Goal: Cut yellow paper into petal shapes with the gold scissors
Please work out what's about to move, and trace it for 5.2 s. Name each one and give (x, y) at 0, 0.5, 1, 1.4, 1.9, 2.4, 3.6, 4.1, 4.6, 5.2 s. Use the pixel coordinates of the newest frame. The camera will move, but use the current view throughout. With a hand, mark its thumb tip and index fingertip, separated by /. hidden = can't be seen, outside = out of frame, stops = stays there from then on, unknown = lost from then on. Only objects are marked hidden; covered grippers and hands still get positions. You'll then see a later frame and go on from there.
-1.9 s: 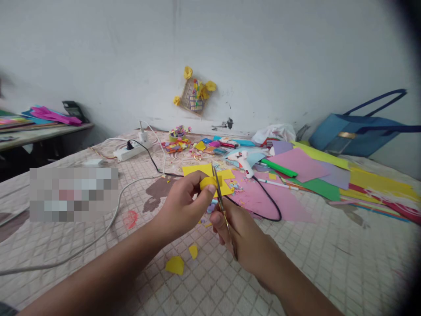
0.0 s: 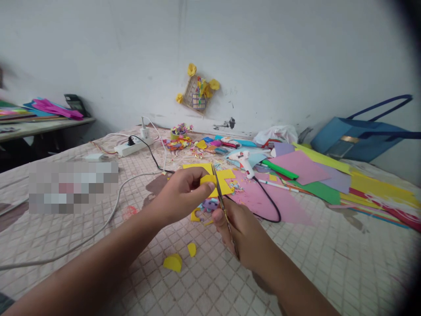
gold scissors: (222, 205) (221, 204) (220, 205) (220, 206) (220, 207) (220, 206) (222, 215) stops
rounded yellow paper petal: (208, 182) (206, 182) (204, 182) (204, 182) (204, 183) (204, 183) (199, 192) stops
left hand: (213, 184)/(205, 194) (212, 185)/(203, 193) (209, 185)/(200, 193) (209, 186)/(201, 194) (208, 187)/(204, 195) (207, 186)/(203, 194) (201, 201)/(202, 205) (202, 201)/(199, 205) (202, 202)/(196, 205) (201, 200)/(202, 204)
right hand: (207, 214)/(214, 222) (206, 215)/(214, 223) (207, 215)/(219, 228) (206, 216)/(217, 228) (208, 212)/(216, 229) (205, 216)/(213, 226) (210, 227)/(229, 241) (210, 227)/(228, 241) (210, 232)/(230, 241) (210, 225)/(224, 240)

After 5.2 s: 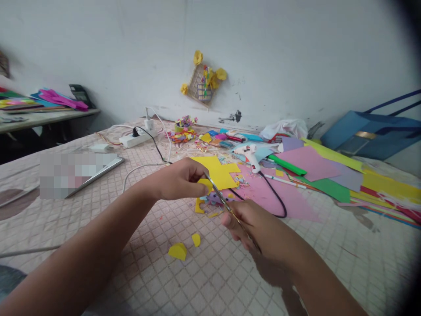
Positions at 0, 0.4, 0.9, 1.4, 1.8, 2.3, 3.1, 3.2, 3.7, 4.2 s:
gold scissors: (228, 206) (263, 180) (255, 181) (259, 179) (258, 179) (273, 175) (265, 179) stops
rounded yellow paper petal: (205, 183) (211, 177) (226, 191) (229, 185) (229, 186) (235, 181) (228, 190) (228, 190) (229, 192) (229, 188)
left hand: (207, 192)/(207, 196) (217, 182)/(207, 187) (229, 197)/(218, 204) (227, 195)/(231, 180) (229, 195)/(233, 184) (229, 195)/(230, 182) (231, 200)/(232, 188) (232, 201)/(234, 188) (232, 203)/(235, 192) (228, 191)/(227, 192)
right hand: (216, 217)/(229, 232) (240, 184)/(245, 198) (231, 192)/(236, 203) (235, 186)/(237, 194) (236, 186)/(237, 195) (246, 180)/(247, 191) (239, 189)/(241, 201) (240, 190)/(243, 204) (236, 192)/(241, 207) (239, 185)/(236, 199)

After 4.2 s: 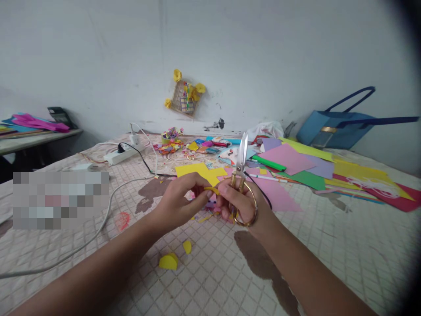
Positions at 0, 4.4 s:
gold scissors: (239, 178) (263, 165)
rounded yellow paper petal: (210, 190) (174, 248)
left hand: (211, 192)/(210, 194) (189, 176)/(188, 176)
right hand: (218, 186)/(219, 199) (251, 168)/(254, 177)

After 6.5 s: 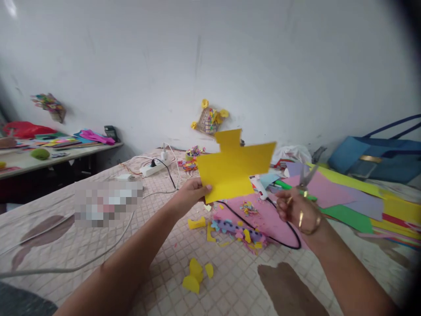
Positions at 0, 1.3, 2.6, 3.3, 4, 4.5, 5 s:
gold scissors: hidden (250, 219) (268, 221) (273, 239) (259, 235) (257, 235) (256, 233)
large notched yellow paper sheet: (234, 169) (224, 168) (216, 160) (233, 188) (239, 193) (241, 196) (241, 196)
left hand: (215, 190)/(218, 193) (220, 196)/(223, 187) (204, 181)/(204, 179) (210, 193)/(211, 189) (215, 199)/(218, 197) (215, 203)/(221, 201) (216, 203)/(221, 200)

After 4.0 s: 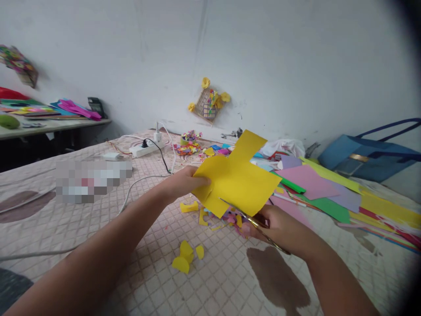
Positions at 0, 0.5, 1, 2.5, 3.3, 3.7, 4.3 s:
gold scissors: (253, 220) (250, 220) (249, 219) (252, 220) (254, 222) (251, 217) (269, 190)
large notched yellow paper sheet: (237, 178) (239, 182) (238, 182) (242, 182) (244, 181) (223, 164) (206, 178)
small yellow paper square: hidden (218, 208) (218, 208) (218, 208) (218, 208) (218, 208) (225, 267)
left hand: (211, 183)/(215, 182) (212, 187)/(217, 186) (212, 187)/(217, 185) (215, 187)/(217, 186) (217, 188)/(219, 186) (205, 174)/(205, 175) (230, 276)/(228, 251)
right hand: (242, 225)/(244, 224) (242, 227)/(243, 224) (242, 226)/(241, 225) (243, 226)/(242, 223) (242, 225)/(241, 223) (245, 225)/(265, 229) (260, 195)/(276, 211)

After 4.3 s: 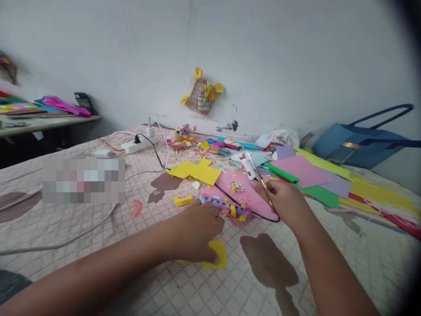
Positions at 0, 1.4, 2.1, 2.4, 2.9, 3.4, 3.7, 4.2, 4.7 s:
gold scissors: (261, 180) (246, 189) (250, 187) (253, 184) (253, 185) (249, 191) (250, 190) (281, 188) (258, 186)
small yellow paper square: (216, 255) (222, 204) (226, 201) (224, 200) (225, 199) (221, 202) (224, 209) (232, 191) (224, 187)
left hand: (222, 263)/(221, 240) (220, 205)/(228, 204) (227, 199)/(223, 199) (227, 198)/(224, 196) (224, 201)/(224, 197) (230, 199)/(217, 212) (232, 202)/(219, 215) (218, 172)/(215, 189) (224, 194)/(219, 197)
right hand: (252, 186)/(268, 200) (227, 197)/(233, 206) (226, 204)/(241, 204) (230, 197)/(241, 203) (230, 202)/(241, 203) (227, 210)/(238, 209) (227, 212)/(237, 209) (241, 196)/(252, 200) (227, 195)/(229, 194)

